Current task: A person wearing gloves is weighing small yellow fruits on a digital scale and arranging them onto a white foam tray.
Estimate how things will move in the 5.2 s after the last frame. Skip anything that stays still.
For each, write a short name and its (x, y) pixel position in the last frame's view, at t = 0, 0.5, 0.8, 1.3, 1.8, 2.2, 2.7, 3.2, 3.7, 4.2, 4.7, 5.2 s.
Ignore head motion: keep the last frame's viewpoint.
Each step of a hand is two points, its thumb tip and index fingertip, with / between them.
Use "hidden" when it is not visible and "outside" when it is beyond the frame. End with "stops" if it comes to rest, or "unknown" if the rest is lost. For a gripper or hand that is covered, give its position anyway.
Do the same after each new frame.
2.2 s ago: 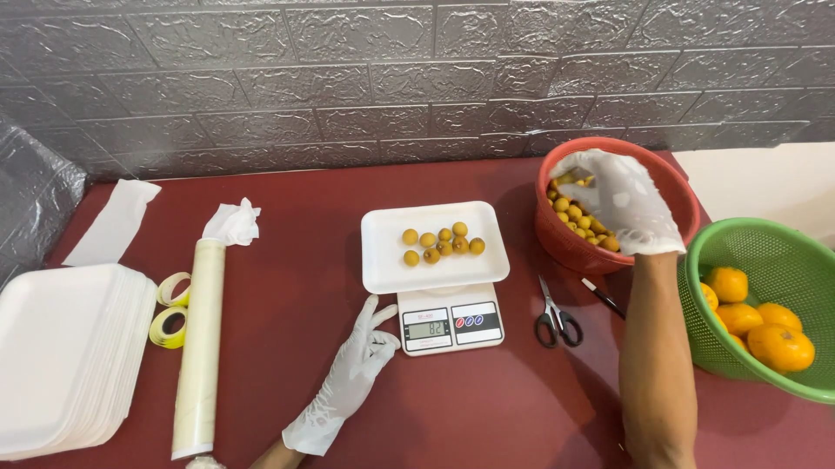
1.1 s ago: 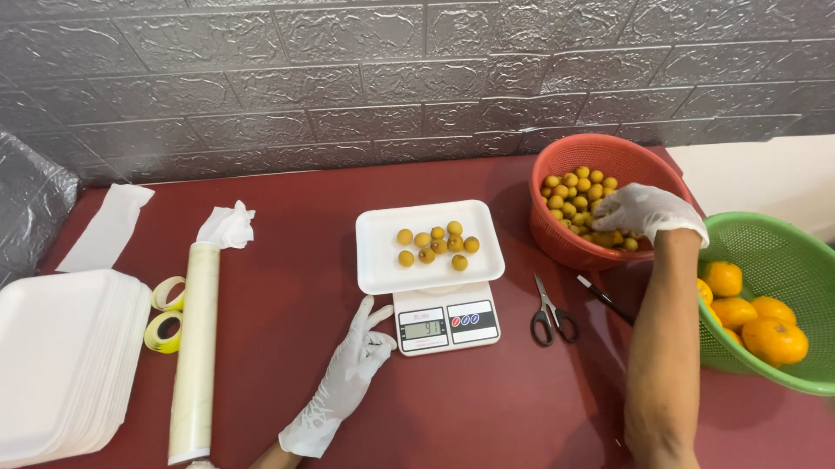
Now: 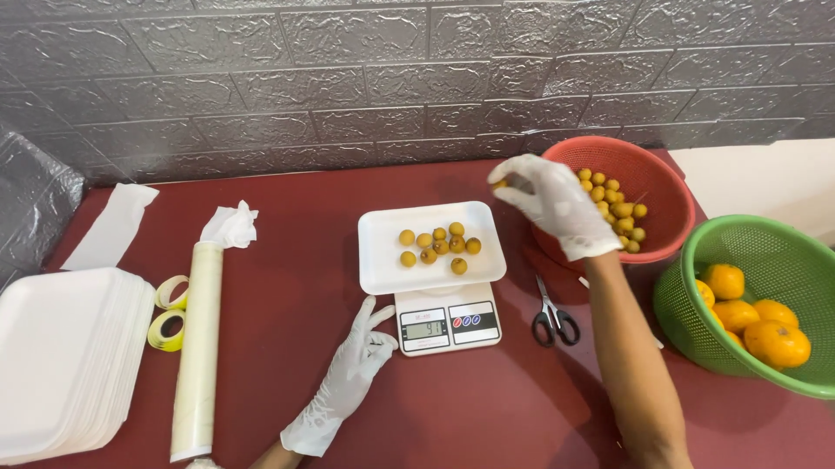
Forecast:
small yellow fruit: (500, 184) (437, 222) (426, 226) stops
small yellow fruit: hidden hidden hidden hidden (499, 188) (441, 215) stops
small yellow fruit: hidden hidden hidden hidden hidden hidden hidden hidden (533, 163) (418, 240) (388, 243) (395, 248)
right hand: (497, 194)/(493, 183) (441, 217)/(437, 227) (516, 166)/(505, 161) (573, 216)/(569, 203) (499, 196)/(498, 187) (442, 220)/(440, 214) (558, 164)/(563, 158) (556, 204)/(550, 195) (535, 176)/(545, 169) (421, 248)/(424, 237) (397, 246)/(386, 243) (489, 168)/(481, 155)

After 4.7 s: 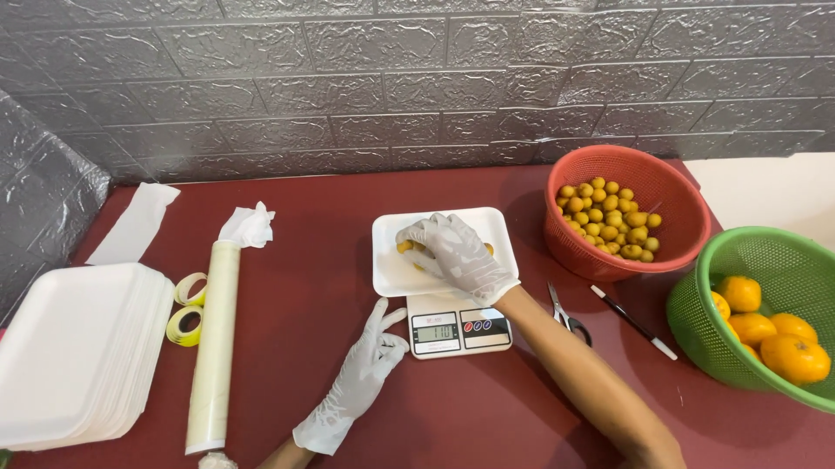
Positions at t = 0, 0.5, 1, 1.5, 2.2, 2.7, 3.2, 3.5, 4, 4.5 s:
small yellow fruit: hidden hidden hidden (548, 196) (454, 270) stops
right hand: (412, 249)/(401, 246) (506, 174)/(498, 162) (579, 221)/(579, 214) (545, 200)/(556, 202) (465, 265)/(468, 247) (591, 218)/(599, 207) (590, 232)/(589, 218) (589, 230)/(589, 229) (611, 225)/(591, 226) (616, 234)/(600, 213)

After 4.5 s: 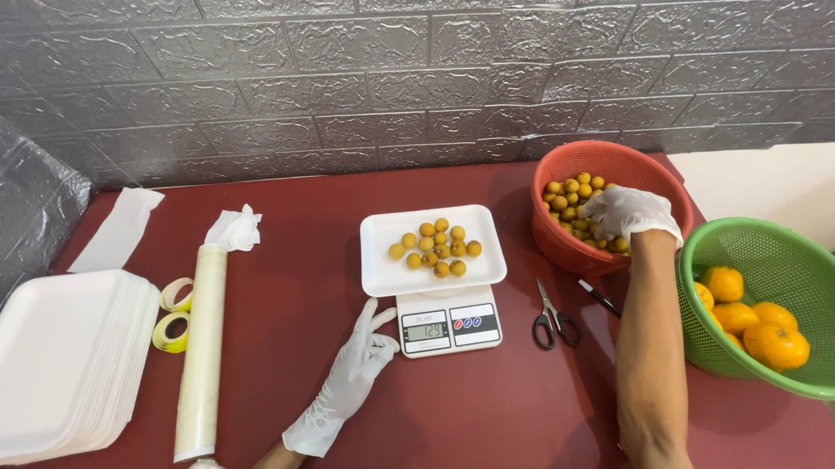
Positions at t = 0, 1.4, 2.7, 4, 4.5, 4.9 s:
small yellow fruit: hidden hidden (464, 185) (414, 225) stops
right hand: (601, 229)/(585, 209) (484, 219)/(476, 215) (463, 194)/(468, 178) (581, 216)/(585, 204) (585, 209)/(595, 200) (461, 247)/(461, 228)

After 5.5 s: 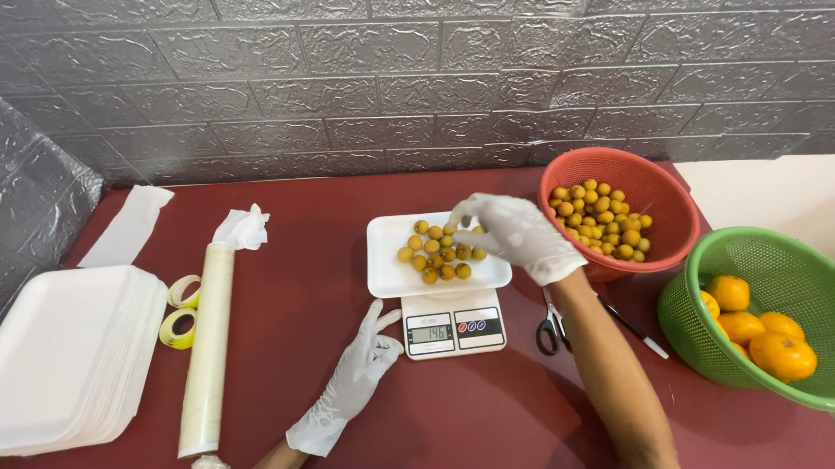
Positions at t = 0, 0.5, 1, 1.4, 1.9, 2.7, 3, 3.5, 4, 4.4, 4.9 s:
small yellow fruit: hidden hidden hidden hidden (425, 212) (395, 239) (381, 260) stops
right hand: (455, 236)/(455, 230) (587, 219)/(583, 207) (579, 231)/(585, 223) (587, 206)/(581, 198) (430, 221)/(423, 217) (402, 236)/(401, 231) (432, 201)/(429, 193) (553, 163)/(548, 154) (602, 193)/(602, 188) (576, 224)/(572, 217) (576, 232)/(572, 243)

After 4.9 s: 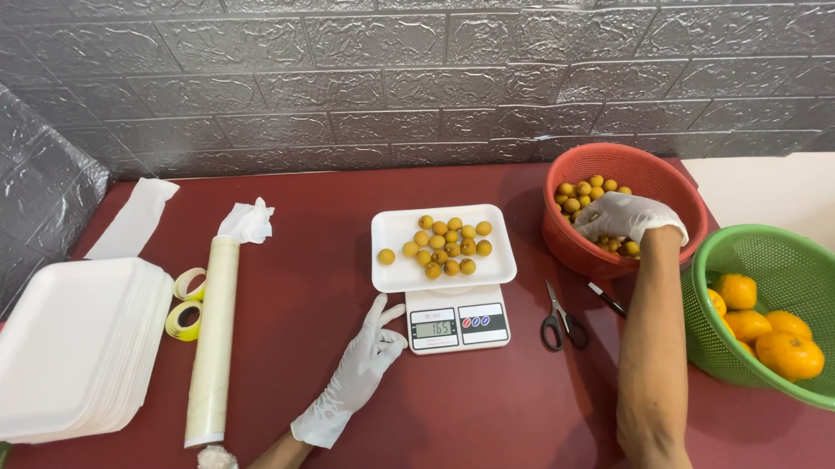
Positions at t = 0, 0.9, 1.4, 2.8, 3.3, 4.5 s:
small yellow fruit: hidden (437, 205) (397, 241) stops
right hand: (582, 229)/(578, 240) (439, 215)/(438, 205) (421, 218)/(418, 210) (589, 237)/(583, 226) (581, 228)/(579, 229) (411, 234)/(406, 230)

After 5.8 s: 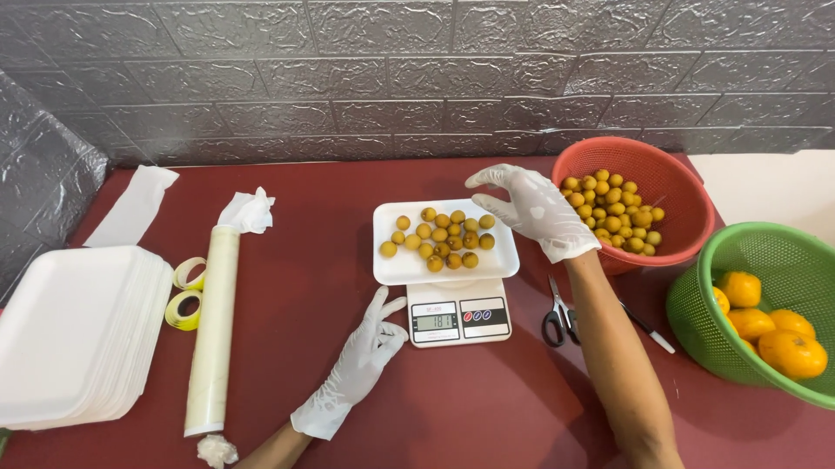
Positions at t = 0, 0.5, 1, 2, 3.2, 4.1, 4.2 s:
right hand: (477, 199)/(469, 185) (546, 163)/(538, 157) (595, 170)/(594, 163) (600, 215)/(588, 201) (409, 237)/(402, 239) (610, 209)/(605, 196) (621, 209)/(612, 193)

